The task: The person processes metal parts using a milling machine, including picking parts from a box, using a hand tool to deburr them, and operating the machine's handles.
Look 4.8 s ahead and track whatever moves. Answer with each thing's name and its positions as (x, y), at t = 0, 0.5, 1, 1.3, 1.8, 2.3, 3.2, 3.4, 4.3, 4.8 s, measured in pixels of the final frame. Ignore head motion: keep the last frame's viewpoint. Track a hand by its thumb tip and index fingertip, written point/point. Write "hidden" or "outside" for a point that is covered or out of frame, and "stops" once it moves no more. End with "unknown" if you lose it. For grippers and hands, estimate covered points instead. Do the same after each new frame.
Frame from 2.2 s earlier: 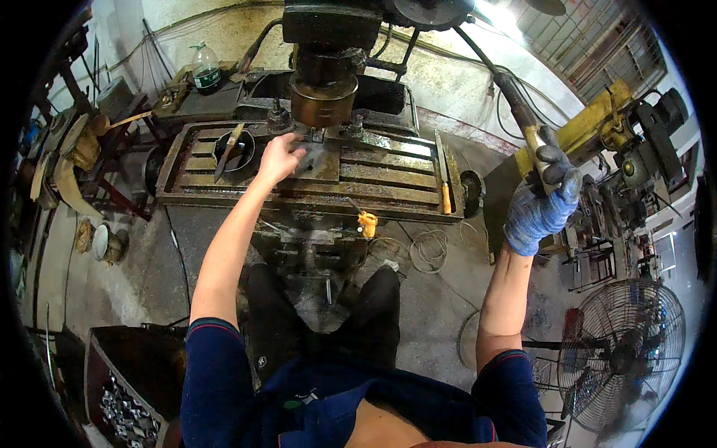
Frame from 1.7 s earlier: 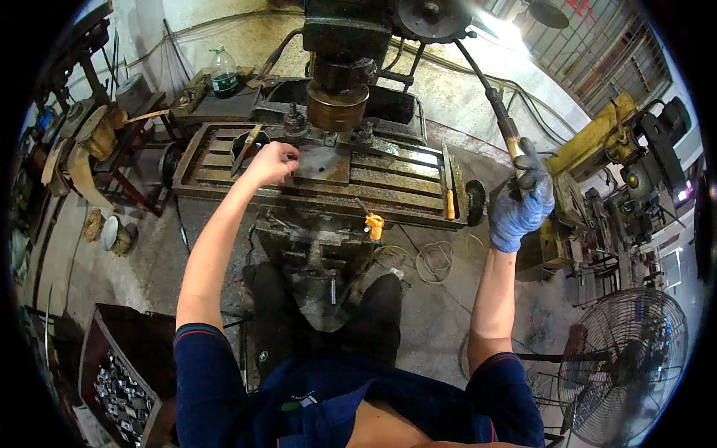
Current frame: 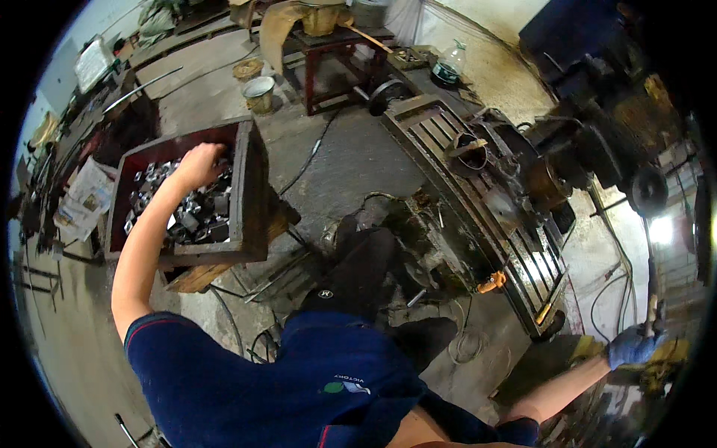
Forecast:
machine feed lever with pale grip: (652, 308) (677, 303) (690, 291) (690, 291) (690, 291) (690, 291) (690, 291) (690, 291) (690, 291) hidden
orange air blow gun: (493, 282) (493, 282) (493, 282) (487, 279) (534, 273) (515, 230) (535, 270) (516, 271) (497, 280) (497, 280)
small metal block part: hidden hidden hidden hidden (214, 119) (441, 228) (498, 203) (503, 199) (517, 197) (515, 194)
left hand: (219, 167)/(222, 152) (209, 164)/(219, 148) (220, 147)/(216, 143) (222, 146)/(221, 143) (215, 126)/(214, 110) (437, 213)/(439, 214) (500, 213)/(494, 203) (504, 212)/(498, 196) (512, 204)/(514, 200) (511, 201)/(513, 191)
right hand: (655, 329)/(661, 316) (665, 351)/(676, 338) (512, 292)/(505, 294) (482, 282)/(476, 280) (517, 280)/(523, 281) (506, 242)/(511, 254) (524, 274)/(523, 270) (506, 273)/(507, 268) (501, 325)/(503, 323) unknown

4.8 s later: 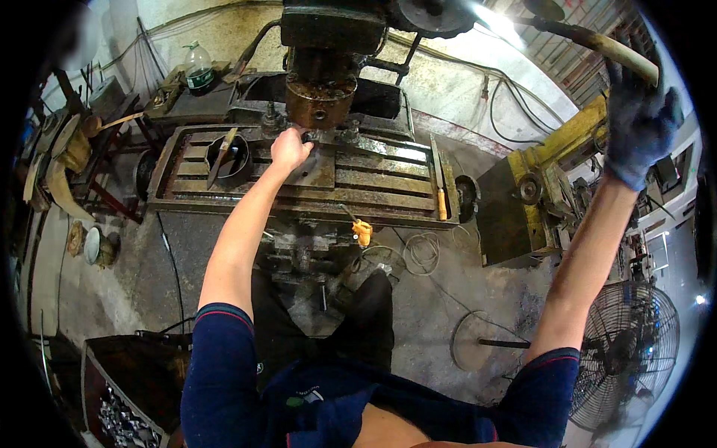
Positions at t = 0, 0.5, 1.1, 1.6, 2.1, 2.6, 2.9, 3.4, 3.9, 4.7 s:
machine feed lever with pale grip: (625, 56) (547, 148) (554, 133) (545, 141) (540, 150) (545, 152) (549, 151) (547, 158) (531, 163) (514, 172)
wooden-handled oil brush: (222, 156) (222, 156) (222, 156) (222, 156) (222, 156) (217, 157) (217, 160) (293, 145) (294, 151) (302, 154)
left hand: (311, 146)/(306, 134) (309, 146)/(300, 141) (305, 147)/(300, 138) (304, 145)/(295, 142) (300, 148)/(296, 140) (218, 176)/(207, 155) (203, 171)/(204, 166) (282, 148)/(281, 143) (282, 157)/(282, 152) (284, 168)/(285, 162)

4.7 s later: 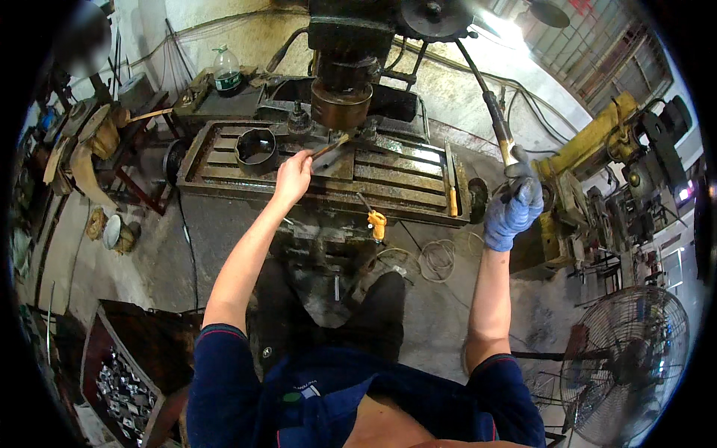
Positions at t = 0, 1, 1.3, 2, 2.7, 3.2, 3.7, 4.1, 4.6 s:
machine feed lever with pale grip: (509, 152) (544, 123) (558, 106) (599, 35) stops
orange air blow gun: (378, 224) (378, 224) (378, 224) (378, 224) (404, 206) (355, 158) (373, 242) (366, 261) (350, 262)
wooden-handled oil brush: (327, 148) (332, 143) (333, 141) (270, 128) (255, 145) stops
left hand: (310, 159)/(311, 154) (317, 151)/(317, 149) (319, 148)/(319, 145) (256, 144)/(255, 138) (240, 170)/(233, 164) (258, 238)/(253, 234) (303, 233)/(310, 230) (303, 185)/(304, 198) (125, 370)/(116, 357)
right hand: (531, 183)/(512, 175) (577, 147)/(559, 142) (599, 123)/(582, 109) (502, 186)/(506, 182) (385, 219)/(391, 208) (358, 173)/(372, 173) (375, 260)/(395, 254) (374, 279)/(385, 273) (359, 285)/(350, 267)

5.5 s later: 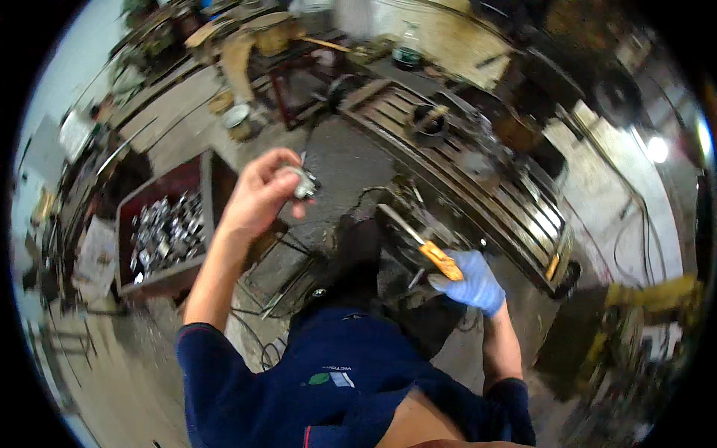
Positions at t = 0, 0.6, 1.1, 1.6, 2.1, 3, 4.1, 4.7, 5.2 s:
machine feed lever with pale grip: hidden hidden hidden hidden hidden hidden (646, 227) (633, 233) (625, 234)
orange air blow gun: (440, 260) (535, 237) (485, 245) stops
small metal block part: (300, 183) (464, 175) (483, 160) (492, 152) stops
left hand: (296, 175)/(299, 166) (469, 161)/(460, 169) (480, 166)/(480, 160) (485, 160)/(487, 156) (488, 159)/(488, 145) (487, 158)/(486, 152) (484, 154)/(485, 145) (420, 223)/(426, 218) (400, 249)/(406, 240)
right hand: (434, 280)/(440, 266) (517, 248)/(516, 249) (480, 245)/(485, 247) (501, 276)/(504, 274) (671, 230)/(669, 216) unknown

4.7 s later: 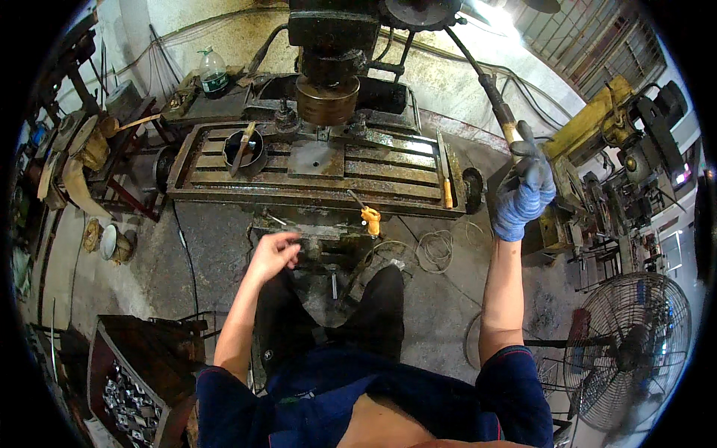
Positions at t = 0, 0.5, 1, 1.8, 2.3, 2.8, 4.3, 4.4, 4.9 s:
machine feed lever with pale grip: (512, 137) (502, 141) (521, 136) (591, 73) stops
orange air blow gun: (371, 220) (371, 220) (371, 220) (371, 220) (369, 217) (364, 195) (377, 265) (387, 218) (340, 221)
left hand: (297, 248)/(300, 238) (301, 276)/(300, 263) (276, 287)/(277, 284) (278, 282)/(280, 281) (278, 285)/(279, 283) (282, 285)/(285, 282) (313, 253)/(322, 252) (314, 257)/(322, 253) (279, 311)/(280, 301)
right hand: (536, 165)/(519, 169) (516, 166)/(505, 151) (532, 156)/(531, 133) (524, 170)/(518, 158) (356, 226)/(359, 221) (363, 213)/(381, 204) (378, 283)/(390, 278) (378, 233)/(382, 233) (334, 232)/(345, 235)

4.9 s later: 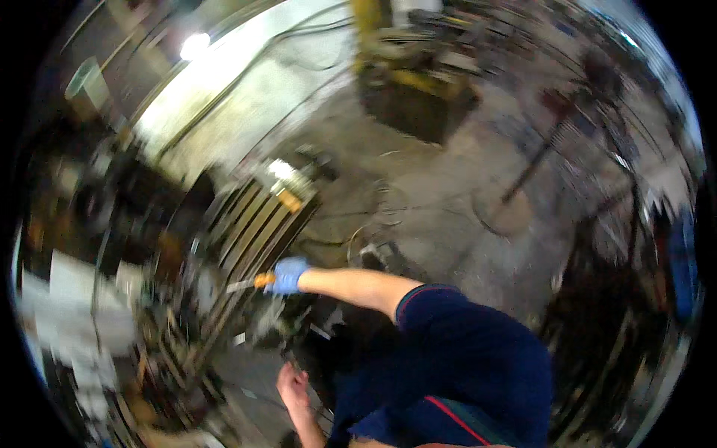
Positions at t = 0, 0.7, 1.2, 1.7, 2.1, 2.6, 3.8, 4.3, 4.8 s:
orange air blow gun: (263, 280) (288, 253) stops
left hand: (294, 369)/(291, 362) (352, 299)/(357, 292) (365, 279)/(370, 275) (424, 195)/(423, 195) (458, 141)/(458, 136) (511, 72)/(514, 75) (642, 109)/(641, 115) (651, 113)/(650, 121) (650, 113)/(652, 122)
right hand: (271, 288)/(285, 280) (434, 276)/(443, 282) (464, 325)/(463, 332) (524, 265)/(518, 272) (504, 263)/(499, 272) (511, 252)/(505, 258) (441, 193)/(434, 191) (470, 160)/(463, 158) (454, 164)/(451, 167)

